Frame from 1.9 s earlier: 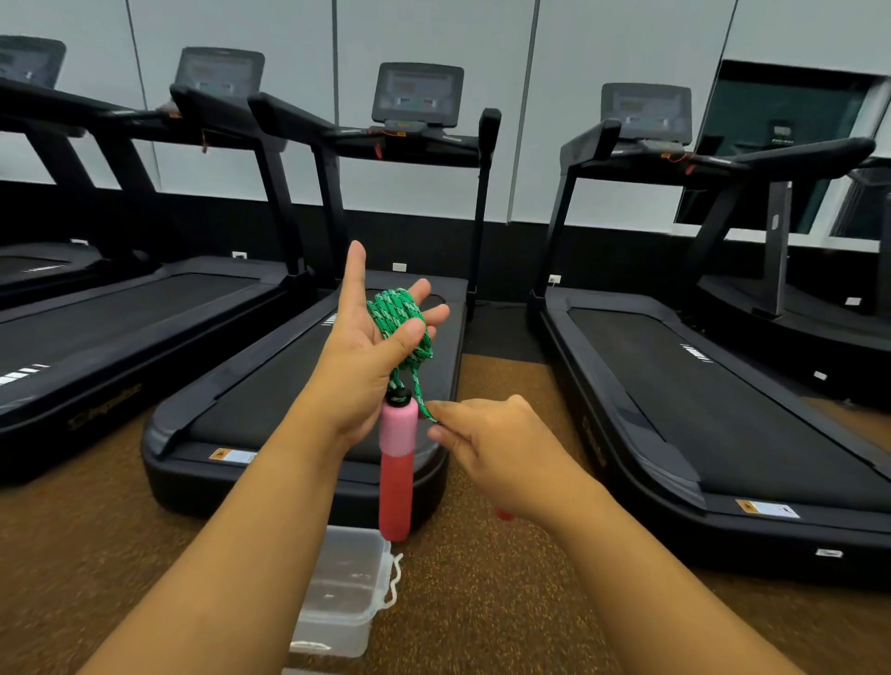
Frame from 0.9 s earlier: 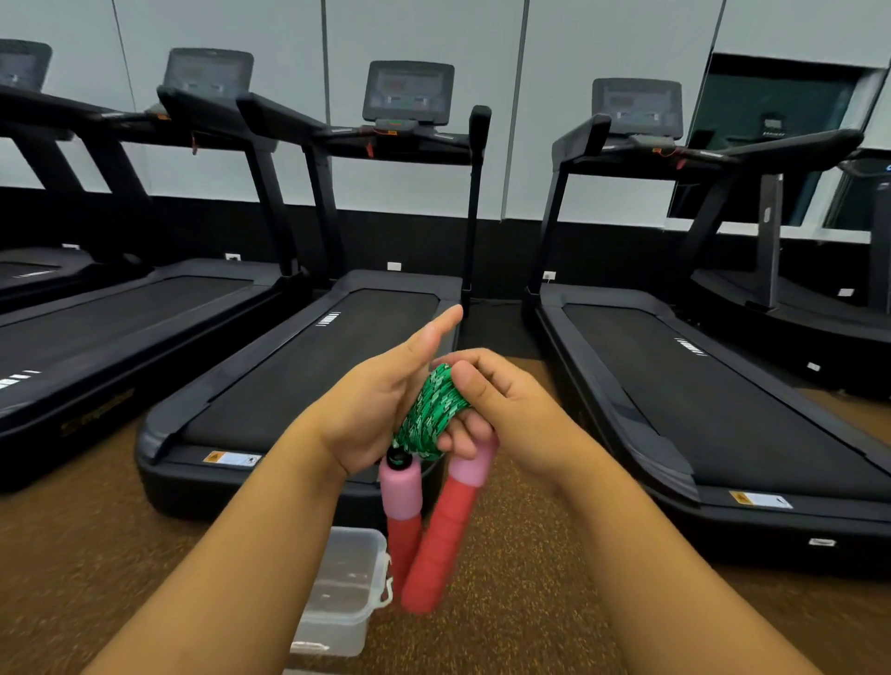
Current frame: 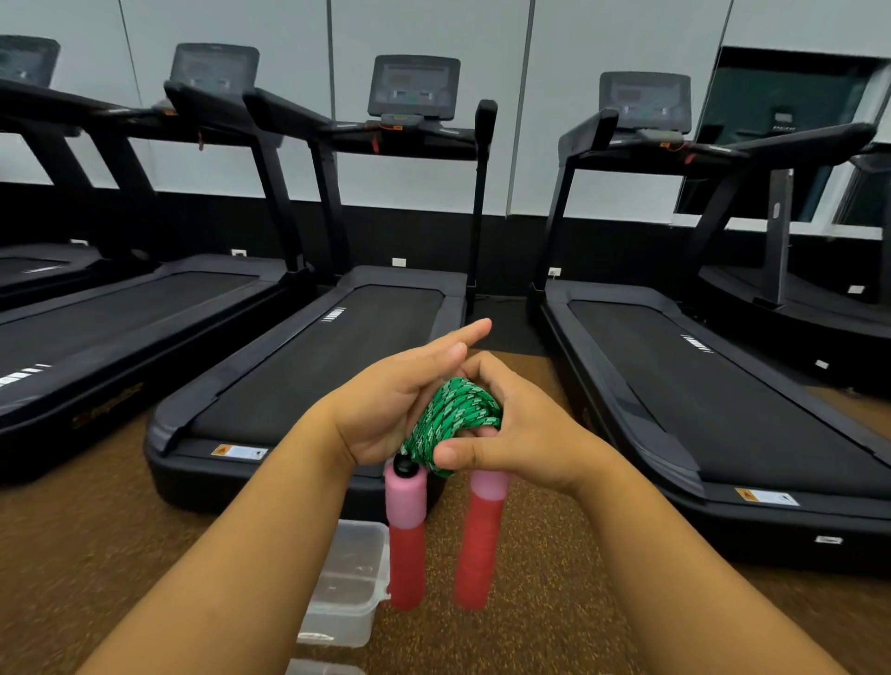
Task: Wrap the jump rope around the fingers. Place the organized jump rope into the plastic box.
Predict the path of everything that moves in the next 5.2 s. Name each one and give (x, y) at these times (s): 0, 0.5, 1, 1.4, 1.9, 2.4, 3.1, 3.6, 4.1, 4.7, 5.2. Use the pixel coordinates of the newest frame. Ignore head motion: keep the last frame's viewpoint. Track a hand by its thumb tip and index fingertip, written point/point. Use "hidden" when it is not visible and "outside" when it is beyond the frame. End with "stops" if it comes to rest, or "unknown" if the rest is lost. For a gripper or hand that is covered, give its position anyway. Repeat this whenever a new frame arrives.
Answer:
green jump rope with red-pink handles: (448, 452) (455, 461) (472, 450) (473, 446) (468, 433) (472, 423) (451, 455) (431, 483) (433, 501) (450, 500) (443, 577)
clear plastic box: (340, 582) (340, 582) (340, 582) (340, 582) (340, 582) (340, 582) (340, 582) (340, 582) (345, 519) (414, 552) (448, 613)
left hand: (469, 352)/(498, 330) (455, 349)/(498, 329) (463, 337)/(503, 319) (462, 348)/(491, 298) (478, 350)/(501, 295) (453, 340)/(443, 318) (427, 420)/(442, 418) (365, 517)/(356, 525) (343, 587)/(340, 596) (388, 619)/(379, 600) (422, 672)/(413, 574)
right hand: (432, 455)/(443, 389) (442, 478)/(460, 393) (446, 473)/(461, 406) (456, 456)/(464, 377) (438, 449)/(469, 378) (428, 417)/(477, 372) (411, 449)/(453, 416) (405, 476)/(435, 450) (411, 493)/(443, 474) (429, 492)/(462, 474) (417, 580)/(443, 553)

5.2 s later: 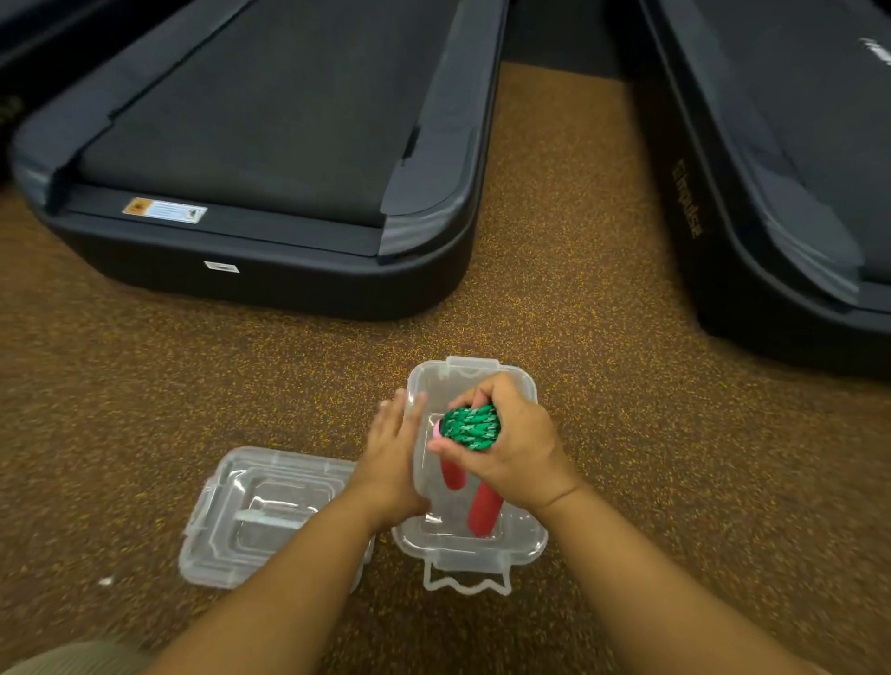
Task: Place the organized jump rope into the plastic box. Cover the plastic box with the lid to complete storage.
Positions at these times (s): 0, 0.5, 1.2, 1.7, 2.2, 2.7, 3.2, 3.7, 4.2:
green jump rope with red-pink handles: (469, 445) (472, 454) (469, 462) (451, 452) (451, 451) (459, 456) (460, 442) (458, 454) (463, 459)
left hand: (434, 509)/(423, 396) (465, 476)/(463, 426) (450, 447)/(436, 415) (464, 499)/(457, 475) (453, 483)/(441, 485) (469, 491)/(452, 492) (464, 454)/(471, 448) (310, 490)/(301, 477) (300, 489)/(306, 488)
right hand: (426, 445)/(472, 410) (437, 448)/(474, 420) (447, 424)/(478, 416) (450, 499)/(446, 478) (447, 525)/(453, 511) (446, 524)/(450, 516) (447, 443)/(452, 435) (424, 482)/(428, 430) (431, 490)/(431, 441)

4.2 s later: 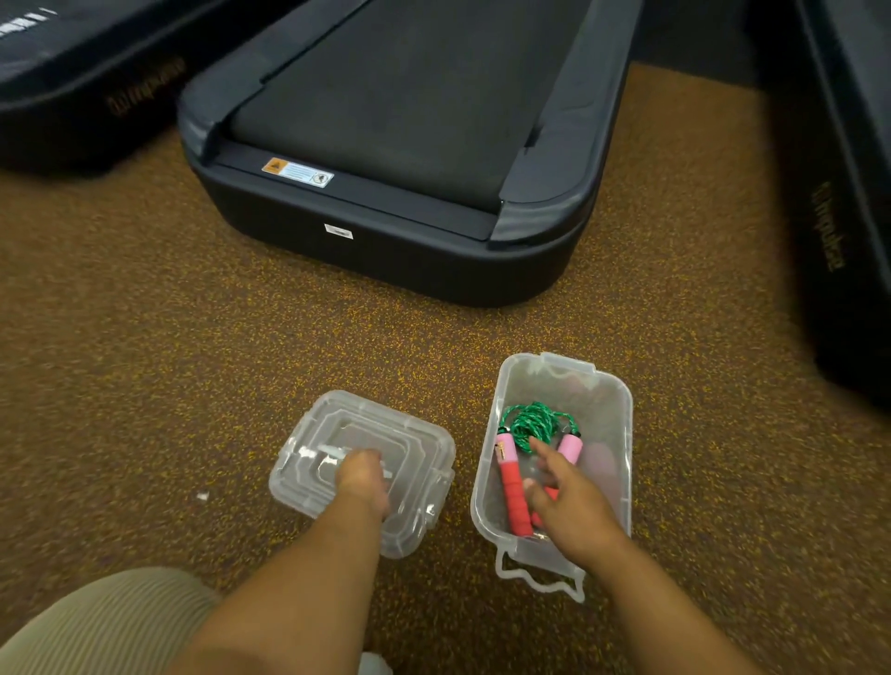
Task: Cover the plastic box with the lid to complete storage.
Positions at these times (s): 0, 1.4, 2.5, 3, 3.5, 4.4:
green jump rope with red-pink handles: (536, 454) (536, 454) (516, 465) stops
clear plastic box: (555, 463) (552, 473) (524, 459) stops
clear plastic lid with handle: (362, 469) (553, 451) (525, 444) stops
left hand: (386, 452)/(389, 452) (491, 442)/(492, 395) (540, 497)/(527, 512) (457, 440)/(426, 417) (455, 456)/(437, 449) (441, 440)/(420, 418)
right hand: (520, 480)/(524, 432) (617, 492)/(628, 493) (596, 502)/(606, 472) (595, 512)/(666, 489) (601, 506)/(633, 481) (599, 506)/(629, 480)

